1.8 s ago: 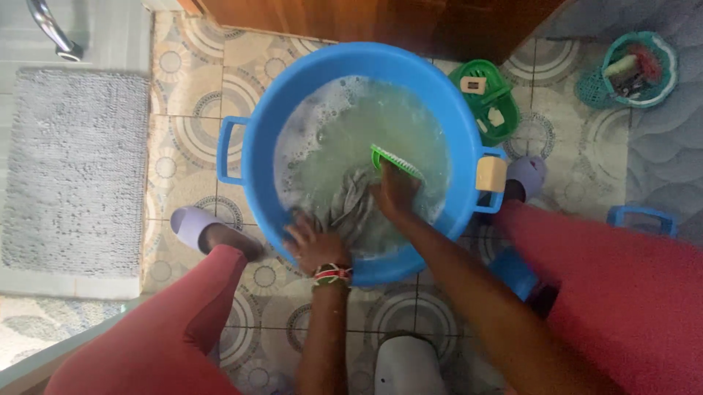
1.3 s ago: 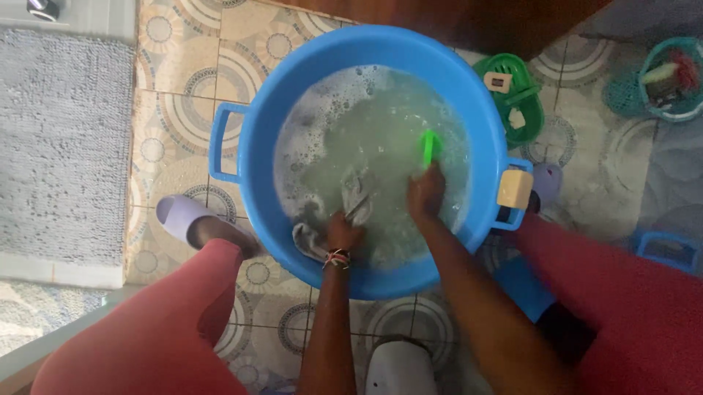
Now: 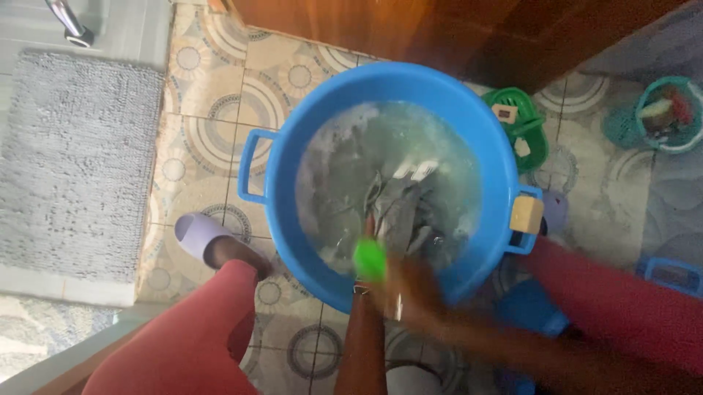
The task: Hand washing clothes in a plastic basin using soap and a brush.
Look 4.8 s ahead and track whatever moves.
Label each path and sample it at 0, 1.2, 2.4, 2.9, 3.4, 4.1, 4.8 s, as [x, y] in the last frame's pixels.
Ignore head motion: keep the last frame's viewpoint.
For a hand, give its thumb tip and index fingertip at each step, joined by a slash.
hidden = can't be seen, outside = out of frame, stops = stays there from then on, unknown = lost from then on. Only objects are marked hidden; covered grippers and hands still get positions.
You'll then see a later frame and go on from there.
green scrubbing brush: [371, 266] [412, 180] [538, 177] [534, 188] [531, 212] [407, 260] [394, 203]
wet grey garment: [395, 214] [404, 232] [378, 232] [377, 233] [379, 237] [384, 242] [391, 256]
left hand: [376, 222]/[389, 212] [394, 226]/[402, 221] [356, 228]/[364, 226] [356, 228]/[363, 222] [358, 230]/[365, 222] [361, 231]/[374, 224] [382, 236]/[400, 233]
right hand: [364, 267]/[370, 241] [394, 189]/[413, 196] [513, 219]/[559, 175] [504, 222]/[550, 186] [503, 219]/[530, 209] [400, 254]/[415, 256] [381, 227]/[392, 228]

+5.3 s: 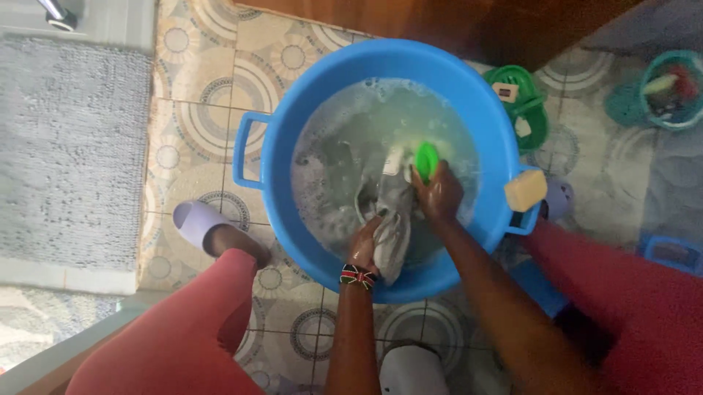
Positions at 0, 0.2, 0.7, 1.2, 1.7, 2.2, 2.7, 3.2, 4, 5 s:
green scrubbing brush: [425, 162] [422, 166] [415, 175] [376, 215] [422, 167] [405, 186] [413, 142] [395, 202] [358, 228] [371, 248]
wet grey garment: [390, 217] [391, 218] [406, 226] [401, 199] [393, 218] [405, 229] [402, 217] [382, 218] [381, 200] [384, 226]
left hand: [376, 218]/[384, 214] [383, 232]/[389, 227] [381, 219]/[390, 218] [381, 214]/[384, 209] [377, 211]/[381, 206] [392, 219]/[398, 222] [388, 216]/[392, 227] [368, 197]/[365, 189] [380, 224]/[383, 220] [360, 217]/[360, 223]
right hand: [409, 171]/[430, 168] [417, 180]/[434, 168] [397, 181]/[407, 196] [376, 219]/[387, 212] [412, 174]/[426, 168] [387, 219]/[393, 218] [402, 158]/[419, 164] [390, 209]/[403, 200] [359, 233]/[370, 222] [371, 211]/[379, 202]

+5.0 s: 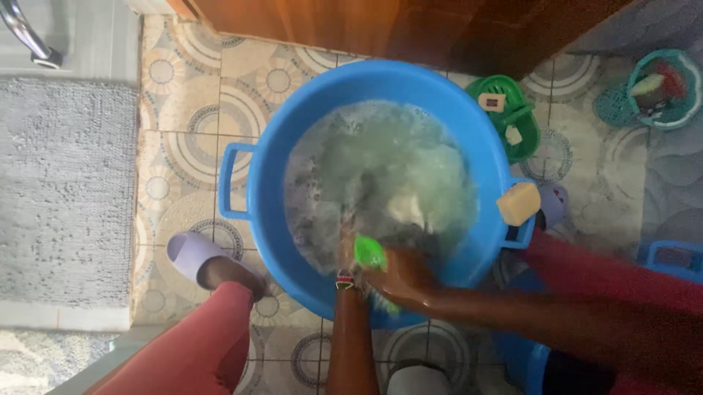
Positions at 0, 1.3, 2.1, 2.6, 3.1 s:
green scrubbing brush: [371, 261] [375, 183] [389, 178] [398, 175] [418, 162]
left hand: [359, 228]/[360, 234] [361, 229]/[358, 217] [353, 229]/[350, 234] [389, 243]/[386, 231] [384, 235]/[378, 232]
right hand: [369, 224]/[378, 214] [358, 216]/[378, 219] [418, 190]/[424, 176] [378, 178]/[400, 194] [404, 178]/[425, 175]

